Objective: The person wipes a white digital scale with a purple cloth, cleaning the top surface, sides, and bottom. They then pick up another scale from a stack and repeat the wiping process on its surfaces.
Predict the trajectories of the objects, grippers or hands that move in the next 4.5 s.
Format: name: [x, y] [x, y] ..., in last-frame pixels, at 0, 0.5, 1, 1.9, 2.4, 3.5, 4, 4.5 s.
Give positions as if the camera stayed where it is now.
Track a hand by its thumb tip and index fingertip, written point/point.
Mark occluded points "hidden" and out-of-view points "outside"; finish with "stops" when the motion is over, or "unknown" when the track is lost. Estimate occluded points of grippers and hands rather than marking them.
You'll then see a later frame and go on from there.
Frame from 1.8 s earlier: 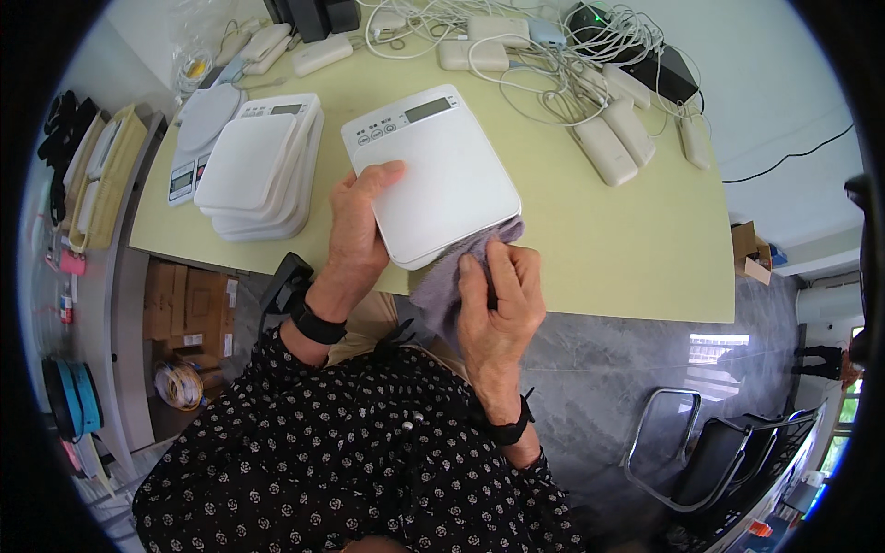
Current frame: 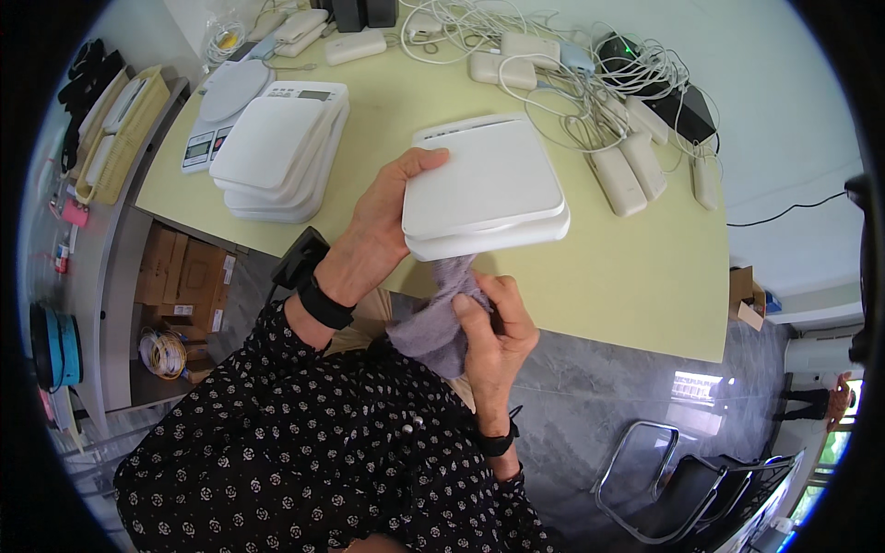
white digital kitchen scale: [484, 187] [508, 190] [463, 223] [467, 190] [457, 167] stops
purple cloth: [437, 325] [491, 331] [522, 345] [519, 303] [520, 264] [531, 276] [519, 283] [506, 282]
left hand: [439, 149]/[468, 158] [446, 194]/[471, 169] [369, 156]/[409, 159] [401, 159]/[425, 163] [378, 143]/[403, 143] [386, 140]/[408, 136] stops
right hand: [463, 298]/[476, 269] [554, 267]/[552, 219] [570, 252]/[533, 216] [579, 253]/[587, 226] [587, 204]/[580, 193] [588, 227]/[584, 201] [557, 230]/[574, 200] [548, 223]/[577, 196]

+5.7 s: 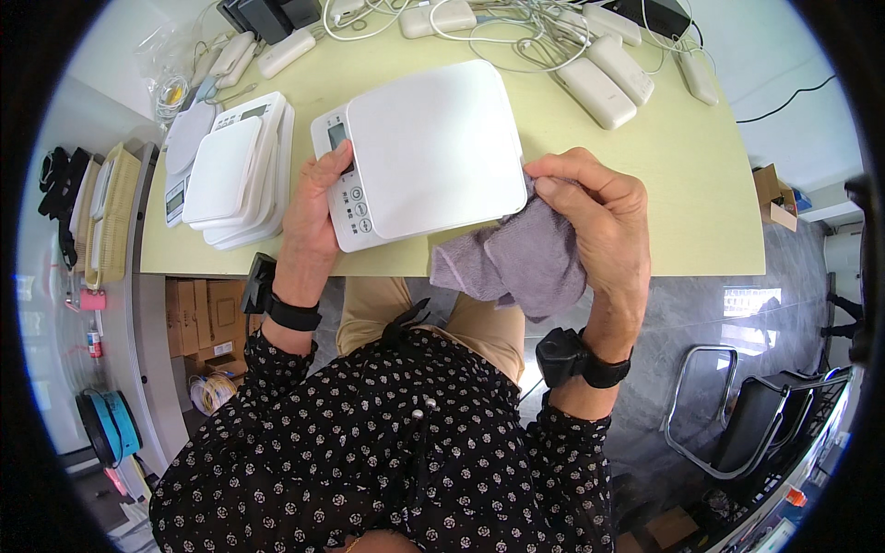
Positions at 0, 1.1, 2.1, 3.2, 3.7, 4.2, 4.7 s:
white digital kitchen scale: [420, 155] [423, 167] [427, 159] [425, 140] [432, 156] [435, 169] [439, 190]
purple cloth: [517, 257] [512, 269] [491, 264] [439, 258] [505, 259] [519, 263] [539, 261]
left hand: [337, 144]/[365, 135] [352, 150]/[374, 145] [357, 151]/[375, 144] [359, 146]/[374, 137] [359, 149]/[379, 146] [364, 154]/[383, 152] [370, 165]/[389, 161]
right hand: [541, 183]/[533, 152] [534, 202]/[520, 183] [547, 193]/[540, 180] [505, 182]/[506, 177] [547, 179]/[536, 159] [546, 163]/[532, 149] [540, 142]/[537, 134]

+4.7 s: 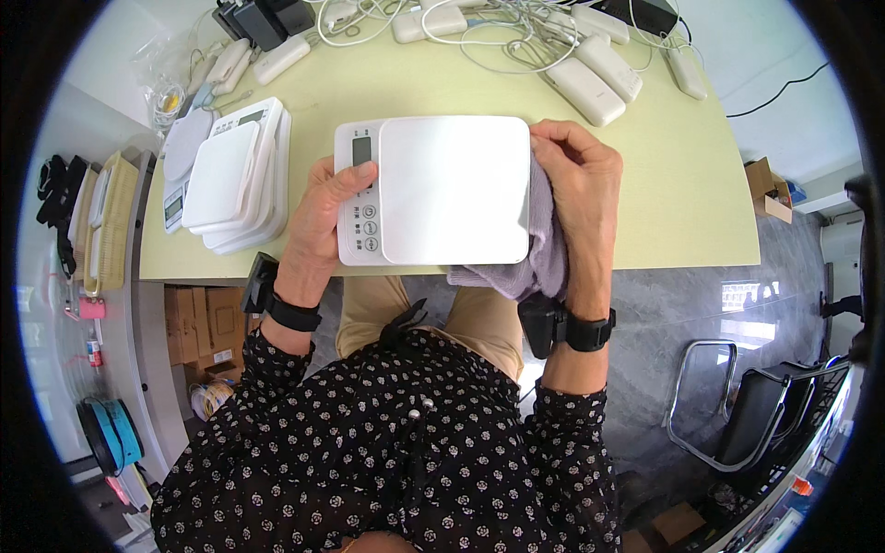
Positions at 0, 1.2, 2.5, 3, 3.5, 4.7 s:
white digital kitchen scale: [434, 189] [438, 206] [438, 175] [446, 159] [447, 151] [445, 144]
purple cloth: [534, 256] [515, 290] [505, 285] [489, 279] [454, 279] [477, 272]
left hand: [366, 166]/[385, 163] [371, 173]/[387, 168] [366, 145]/[386, 150] [377, 140]/[399, 139] [389, 137]/[400, 134] [386, 130]/[398, 128]
right hand: [531, 140]/[528, 132] [539, 203]/[540, 198] [513, 224]/[530, 181] [519, 203]/[549, 180] [474, 213]/[497, 191] [516, 181]/[520, 171]

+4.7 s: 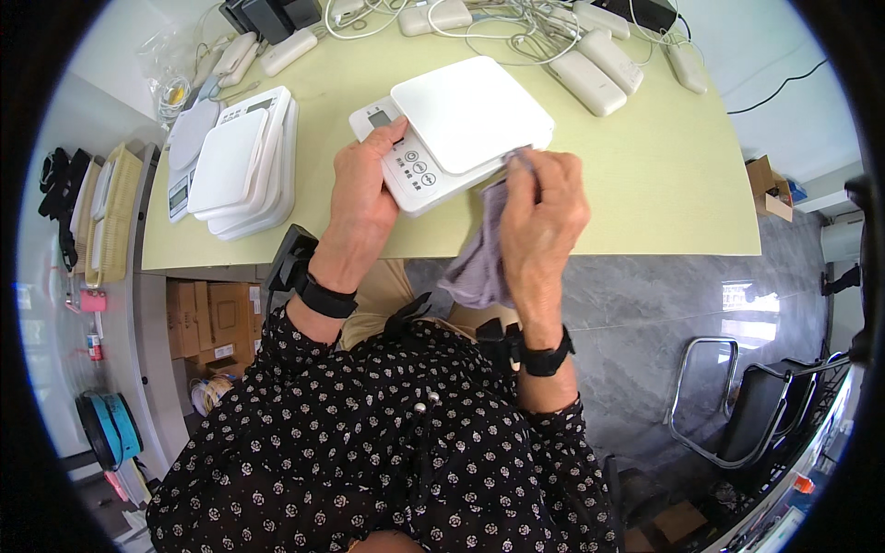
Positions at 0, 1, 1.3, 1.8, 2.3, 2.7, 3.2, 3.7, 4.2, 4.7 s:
white digital kitchen scale: [451, 133] [448, 127] [443, 126] [447, 132] [445, 126] [447, 126] [444, 122] [439, 122] [425, 131] [434, 136]
purple cloth: [483, 256] [462, 251] [430, 265] [507, 241] [443, 261] [508, 235] [424, 262] [473, 255] [482, 263] [472, 272]
left hand: [394, 118]/[405, 117] [394, 117]/[403, 113] [395, 115]/[403, 113] [399, 120]/[403, 118] [395, 116]/[403, 113] [397, 120]/[405, 118] [400, 113]/[405, 110] [389, 131]/[414, 120] [379, 142]/[400, 156] [410, 159]/[431, 157]
right hand: [522, 166]/[525, 157] [487, 172]/[495, 163] [454, 197]/[460, 184] [545, 145]/[548, 136] [466, 189]/[471, 175] [551, 134]/[551, 128] [462, 181]/[466, 169] [502, 176]/[504, 166] [510, 176]/[512, 168] [502, 183]/[500, 180]

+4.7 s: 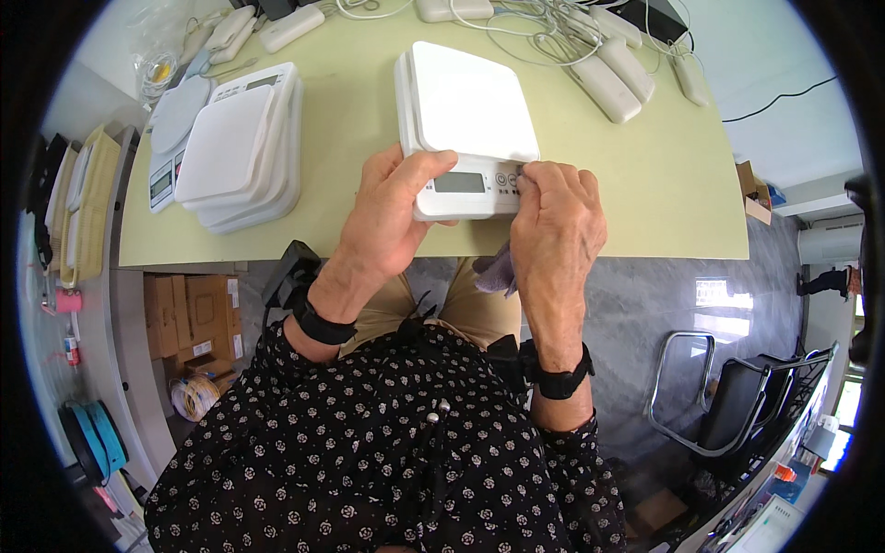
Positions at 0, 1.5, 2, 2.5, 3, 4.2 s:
purple cloth: [496, 272] [517, 272] [514, 270] [512, 268] [454, 179] [539, 265]
left hand: [442, 152]/[458, 151] [423, 149]/[464, 150] stops
right hand: [530, 183]/[529, 180] [546, 191]/[534, 166] [453, 214]/[442, 186] [553, 209]/[542, 172] [485, 217]/[460, 185] [572, 213]/[567, 176]

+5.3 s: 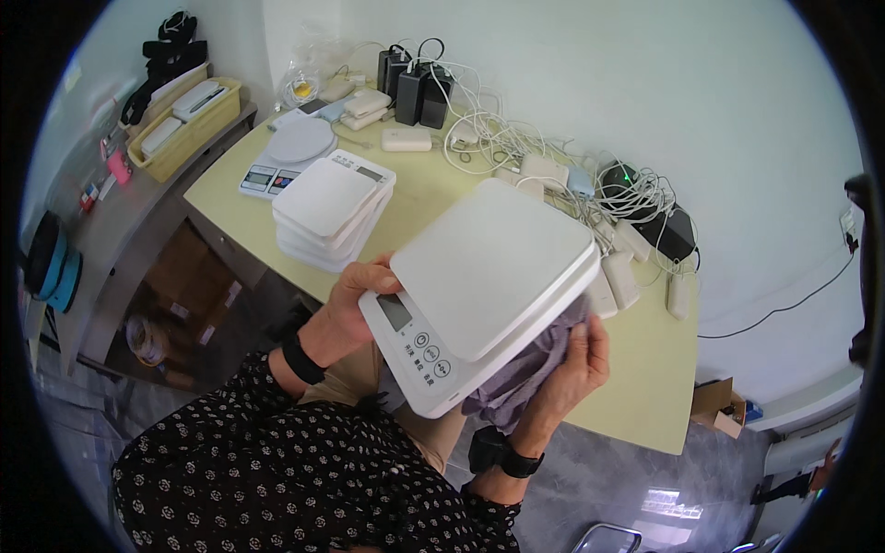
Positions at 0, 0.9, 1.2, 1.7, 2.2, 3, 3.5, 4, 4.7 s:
white digital kitchen scale: [480, 294] [479, 292] [488, 281] [485, 285] [482, 285] [480, 285] [485, 273] [477, 292] [449, 319]
purple cloth: [523, 376] [439, 382] [450, 367] [440, 369] [433, 366] [435, 366] hidden hidden [537, 331]
left hand: [381, 284]/[427, 269] [238, 165]/[229, 142] [192, 162]/[168, 144] [187, 161]/[171, 152] [185, 154]/[190, 167] [207, 156]/[193, 151] [228, 157]/[226, 148] [404, 285]/[425, 236] [410, 325]/[439, 293]
right hand: [580, 327]/[584, 311] [537, 298]/[511, 282] [541, 288]/[511, 281] [537, 285]/[514, 278] [537, 290]/[510, 284] [531, 284]/[513, 287] [536, 287]/[516, 288] [531, 307]/[510, 304] [567, 280]/[549, 263]

